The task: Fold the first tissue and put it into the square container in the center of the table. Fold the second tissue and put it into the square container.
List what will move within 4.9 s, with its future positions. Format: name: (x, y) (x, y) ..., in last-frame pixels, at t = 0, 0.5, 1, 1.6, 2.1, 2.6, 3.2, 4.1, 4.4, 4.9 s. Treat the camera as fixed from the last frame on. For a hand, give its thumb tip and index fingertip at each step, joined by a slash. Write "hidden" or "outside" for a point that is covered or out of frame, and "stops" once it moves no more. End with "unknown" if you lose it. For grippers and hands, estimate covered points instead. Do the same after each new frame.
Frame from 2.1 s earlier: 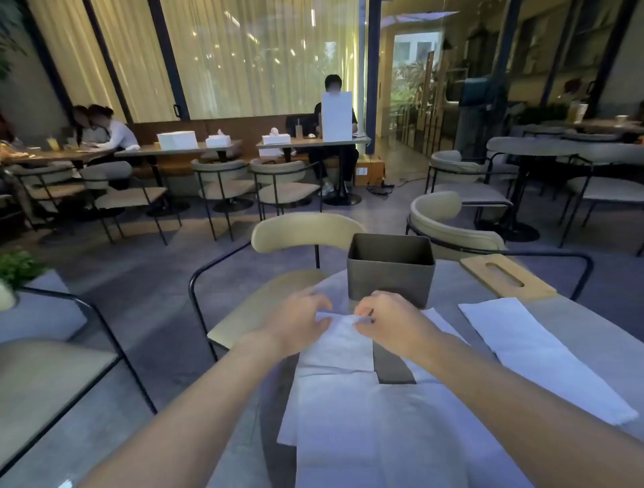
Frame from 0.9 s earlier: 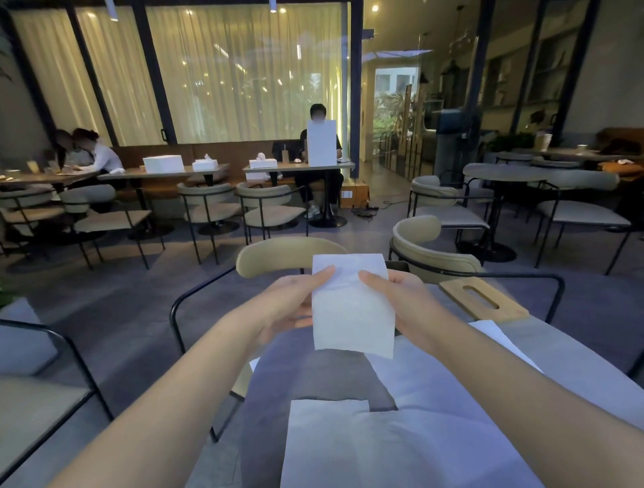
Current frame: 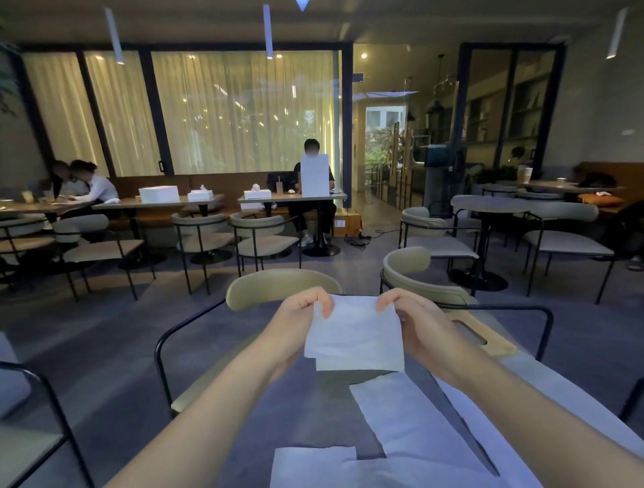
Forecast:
white paper tissue: (355, 332) (362, 303) (360, 315) hidden hidden hidden hidden hidden hidden hidden
white paper tissue: (413, 428) (413, 428) (413, 428) (413, 428) (409, 429) (397, 380) (379, 351) (367, 347) (365, 325) (355, 310)
left hand: (319, 317)/(328, 317) (338, 301)/(346, 299) (345, 301)/(338, 323) (368, 358)/(365, 370) (364, 388)/(367, 397) (358, 323)/(361, 325) (362, 343)/(368, 343) (342, 320)/(355, 318) (342, 315)/(349, 315) (327, 308)/(330, 320)
right hand: (385, 309)/(375, 317) (382, 303)/(375, 302) (386, 320)/(387, 329) (400, 357)/(401, 368) (421, 396)/(424, 409) (395, 362)/(399, 367) (397, 340)/(388, 339) (386, 345)/(380, 343) (384, 319)/(378, 319) (378, 314)/(373, 319)

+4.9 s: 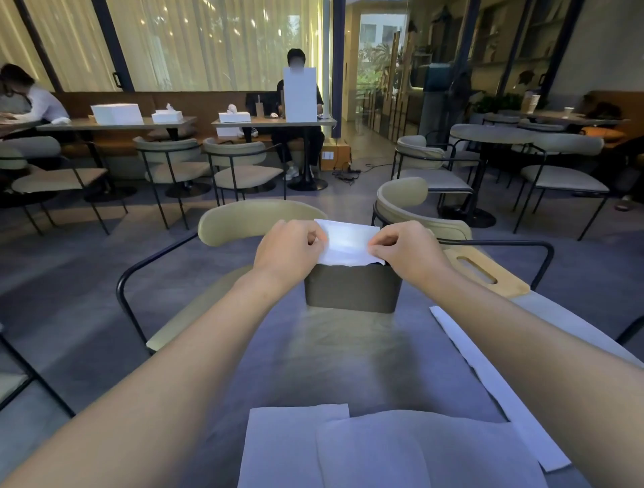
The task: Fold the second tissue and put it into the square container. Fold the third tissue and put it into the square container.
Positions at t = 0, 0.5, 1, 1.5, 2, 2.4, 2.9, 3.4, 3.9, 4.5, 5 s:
white paper tissue: (495, 384) (495, 384) (495, 384) (501, 374) (435, 299) (392, 307) (379, 289) (358, 289) (355, 254) (355, 251) hidden
left hand: (315, 242)/(319, 256) (364, 235)/(356, 254) (460, 317)/(454, 311) (453, 318)/(452, 325) (408, 254)/(403, 255) (378, 271)/(374, 295) (362, 282)/(373, 276) (311, 287)/(326, 281) (327, 257)/(335, 258) (336, 244)/(326, 274) (321, 253)/(317, 269)
right hand: (377, 250)/(371, 256) (409, 242)/(404, 249) (508, 319)/(503, 329) (512, 334)/(503, 342) (457, 292)/(450, 297) (411, 278)/(405, 285) (419, 277)/(399, 271) (398, 289)/(376, 288) (385, 262)/(372, 261) (389, 250)/(387, 268) (388, 248)/(380, 260)

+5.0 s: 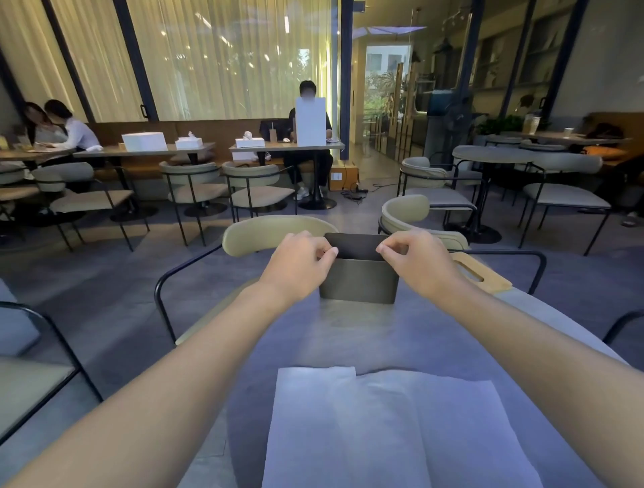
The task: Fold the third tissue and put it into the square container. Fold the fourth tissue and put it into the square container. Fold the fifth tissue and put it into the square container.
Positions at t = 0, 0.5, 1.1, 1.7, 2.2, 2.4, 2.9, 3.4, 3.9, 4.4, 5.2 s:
white paper tissue: (304, 431) (304, 431) (314, 448) (305, 320) (321, 286) (320, 284) (331, 314) (357, 255) (360, 247) (368, 257) hidden
left hand: (333, 248)/(330, 262) (301, 321)/(305, 331) (284, 380)/(295, 385) (267, 267)/(264, 262) (304, 297)/(311, 296) (298, 296)/(308, 286) (283, 297)/(304, 299) (332, 251)/(337, 252) (346, 235)/(338, 261) (358, 244)/(354, 261) (365, 378)/(362, 376)
right hand: (384, 244)/(379, 254) (342, 328)/(345, 341) (319, 387)/(329, 392) (319, 315)/(328, 328) (345, 299)/(335, 296) (350, 298)/(340, 288) (357, 290)/(342, 293) (376, 254)/(370, 253) (386, 249)/(388, 261) (395, 249)/(393, 260) (465, 379)/(463, 391)

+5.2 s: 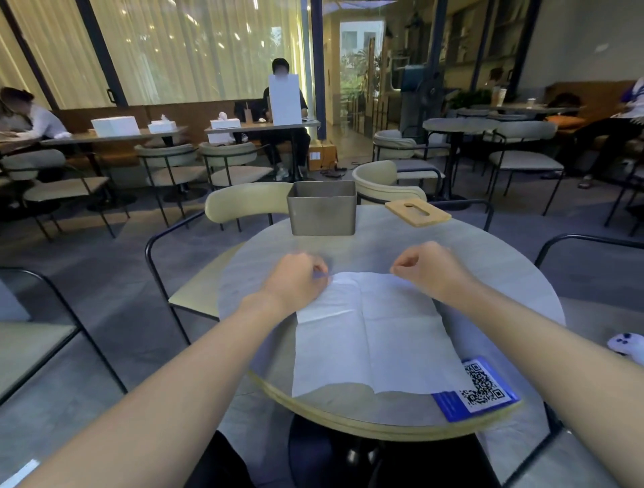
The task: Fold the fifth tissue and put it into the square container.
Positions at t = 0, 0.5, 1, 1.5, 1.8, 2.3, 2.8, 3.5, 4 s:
large white paper tissue: (370, 332) (365, 330) (354, 310) (344, 278) (345, 264) (354, 244) (331, 233) (345, 238) (334, 235)
left hand: (325, 275)/(323, 276) (312, 274)/(318, 279) (300, 248)/(292, 232) (298, 216)/(296, 199) (324, 171)/(325, 181) (330, 191)/(309, 187) (312, 191)/(317, 194) (313, 217)/(325, 207) (289, 226)/(305, 218)
right hand: (399, 269)/(399, 279) (400, 272)/(397, 277) (380, 240)/(382, 228) (375, 216)/(371, 210) (348, 179)/(342, 193) (366, 185)/(368, 168) (340, 217)/(335, 220) (357, 207)/(344, 201) (345, 212)/(337, 217)

